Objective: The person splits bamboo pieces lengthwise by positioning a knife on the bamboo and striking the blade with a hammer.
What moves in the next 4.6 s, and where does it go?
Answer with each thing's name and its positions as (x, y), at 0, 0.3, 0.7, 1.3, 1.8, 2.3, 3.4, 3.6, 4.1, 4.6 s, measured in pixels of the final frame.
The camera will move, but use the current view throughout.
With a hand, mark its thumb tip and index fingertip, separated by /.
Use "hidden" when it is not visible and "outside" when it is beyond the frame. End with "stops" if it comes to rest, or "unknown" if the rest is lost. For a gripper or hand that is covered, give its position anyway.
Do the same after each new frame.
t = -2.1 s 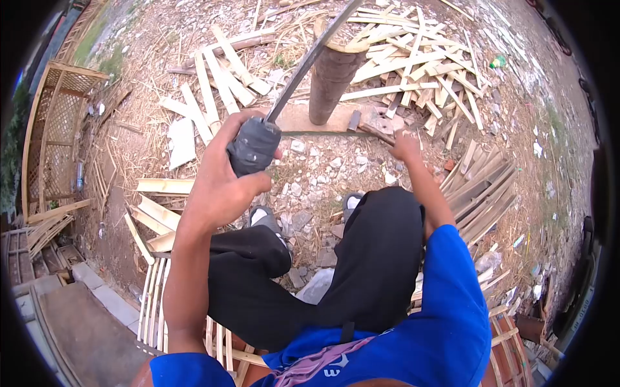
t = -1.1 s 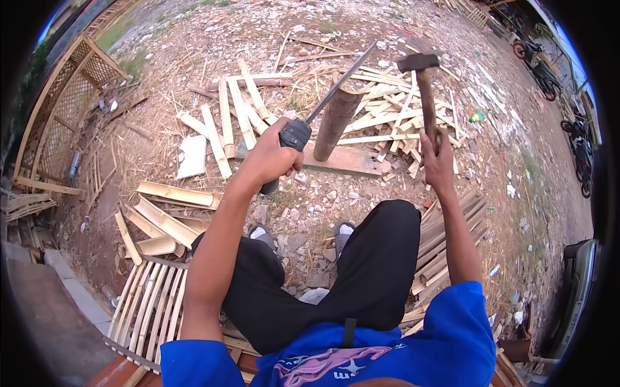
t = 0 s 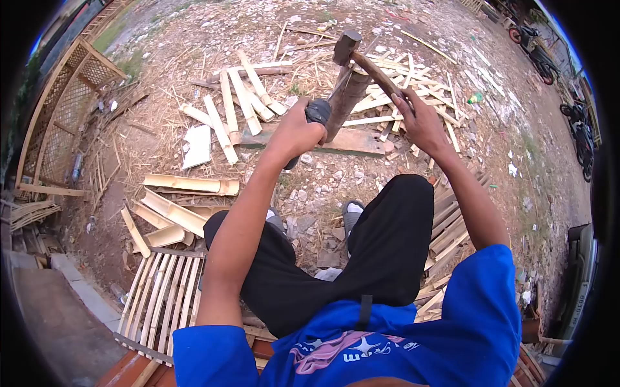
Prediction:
long knife with black wrapped handle: (325, 99) (319, 92) (319, 92) (317, 100) (303, 86) (324, 103) (310, 101) (317, 103) (328, 106) (327, 118)
hammer with wooden handle: (376, 74) (387, 70) (431, 39) (395, 75) (392, 102) (369, 81) (371, 152) (378, 165) stops
dark brown bamboo piece: (346, 100) (346, 100) (346, 100) (346, 100) (326, 87) (345, 89) (314, 79) (308, 82) (308, 95) (300, 97)
left hand: (317, 137)/(314, 110) (306, 134)/(300, 104) (304, 134)/(301, 109) (311, 142)/(301, 118) (307, 122)/(290, 103) (319, 139)/(307, 119) (331, 132)/(310, 124) (342, 128)/(319, 119) (299, 94)/(292, 83) (291, 86)/(280, 86)
right hand: (397, 98)/(400, 94) (405, 97)/(408, 90) (431, 61)/(426, 54) (405, 91)/(398, 97) (398, 112)/(400, 115) (379, 90)/(384, 83) (376, 166)/(384, 158) (373, 129)/(375, 129) (332, 120)/(337, 126) (346, 140)/(345, 127)

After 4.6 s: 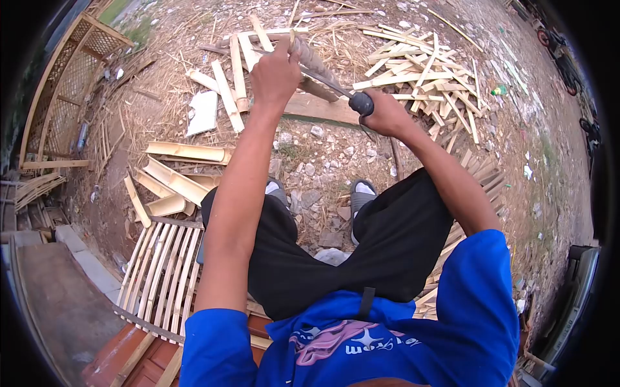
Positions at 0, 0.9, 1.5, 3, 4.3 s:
long knife with black wrapped handle: (341, 92) (379, 118) (370, 111) (367, 136) (407, 114)
dark brown bamboo piece: (312, 66) (260, 79) (225, 48) (225, 48) hidden
pale yellow bamboo half-section: (175, 181) (175, 181) (175, 181) (172, 172) (336, 71)
left hand: (301, 53)/(288, 52) (190, 20)/(179, 18) (233, 76)/(228, 65) (205, 191)/(198, 182) (325, 44)/(335, 17)
right hand: (361, 118)/(361, 104) (390, 135)/(399, 127) (381, 128)/(389, 117) (384, 151)/(384, 134) (413, 131)/(421, 121)

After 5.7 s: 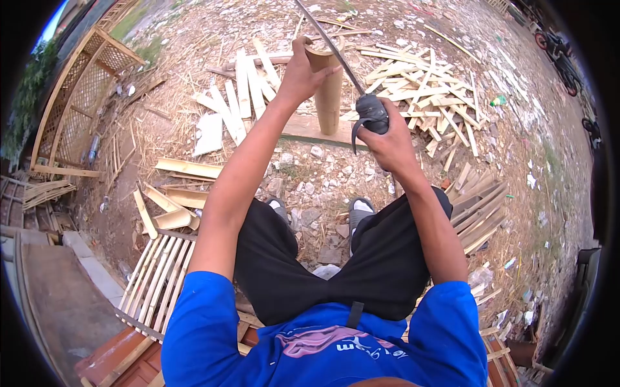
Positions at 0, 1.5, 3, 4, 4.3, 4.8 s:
long knife with black wrapped handle: (355, 83) (358, 87) (365, 89) (349, 85) (329, 70) (292, 58)
pale yellow bamboo half-section: (327, 92) (327, 93) (334, 88) (321, 81) (329, 76) (329, 76)
left hand: (337, 69)/(308, 43) (334, 77)/(326, 66) (334, 85)/(323, 63) (330, 86)/(310, 62) (318, 69)/(315, 77) (293, 80)/(287, 86)
right hand: (357, 127)/(369, 103) (360, 132)/(366, 111) (360, 128)/(369, 114) (351, 129)/(356, 112) (304, 116)/(323, 91) (390, 110)/(392, 107)

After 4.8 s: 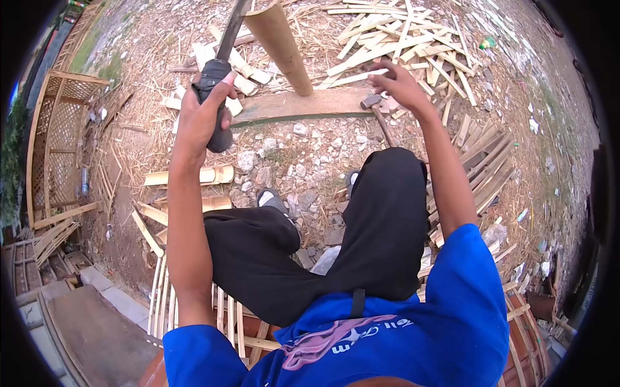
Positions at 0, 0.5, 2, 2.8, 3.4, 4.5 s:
long knife with black wrapped handle: (225, 50) (240, 47) (231, 56) (224, 62) (233, 67) (249, 65)
hammer with wooden handle: (381, 120) (376, 113) (262, 18) (271, 33) (271, 31) outside
left hand: (231, 78)/(229, 85) (245, 78)/(235, 74) (242, 87)/(231, 85) (230, 87)/(224, 83) (243, 94)/(235, 92) (259, 98)/(252, 97)
right hand: (370, 76)/(371, 71) (378, 139)/(388, 131) (321, 35)/(348, 40) (325, 45)/(356, 55) (322, 43)/(354, 58) outside/(340, 27)

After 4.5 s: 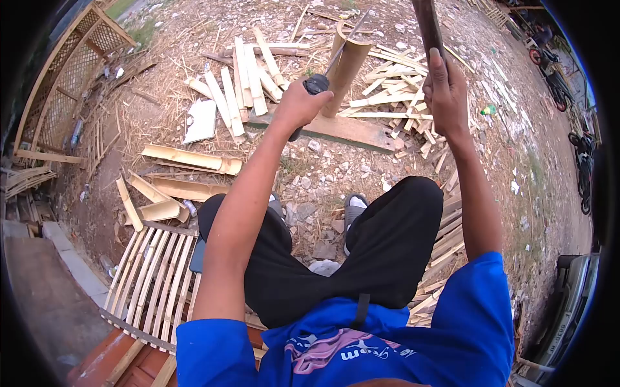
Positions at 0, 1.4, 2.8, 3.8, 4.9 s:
long knife with black wrapped handle: (329, 69) (327, 82) (321, 72) (323, 77) (322, 81)
hammer with wooden handle: (429, 29) (363, 85) (388, 76) (392, 68) (390, 56)
left hand: (331, 97)/(318, 95) (330, 108)/(316, 108) (318, 91)/(304, 98) (319, 99)/(308, 100) (316, 101)/(305, 103)
right hand: (433, 54)/(421, 71) (372, 104)/(377, 109) (396, 90)/(401, 101) (401, 82)/(401, 99) (393, 69)/(396, 87)

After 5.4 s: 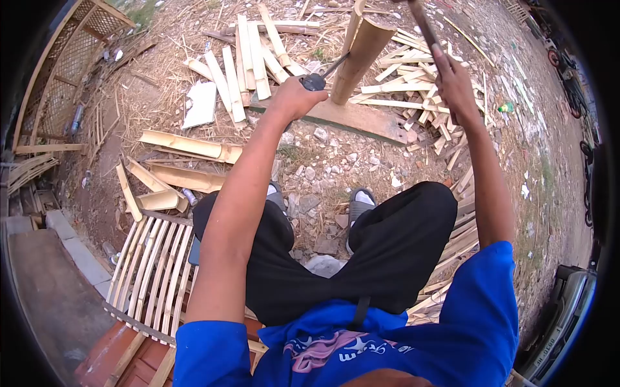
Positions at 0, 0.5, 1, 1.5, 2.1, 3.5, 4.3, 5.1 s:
hammer with wooden handle: (428, 37) (392, 92) (433, 41) (434, 21) (397, 96) (399, 85) (395, 76) (390, 92)
right hand: (434, 49)/(433, 70) (401, 104)/(407, 119) (427, 59)/(421, 70) (441, 33)/(438, 50) (406, 108)/(411, 114) (406, 100)/(413, 105) (401, 90)/(408, 97) (398, 107)/(405, 111)

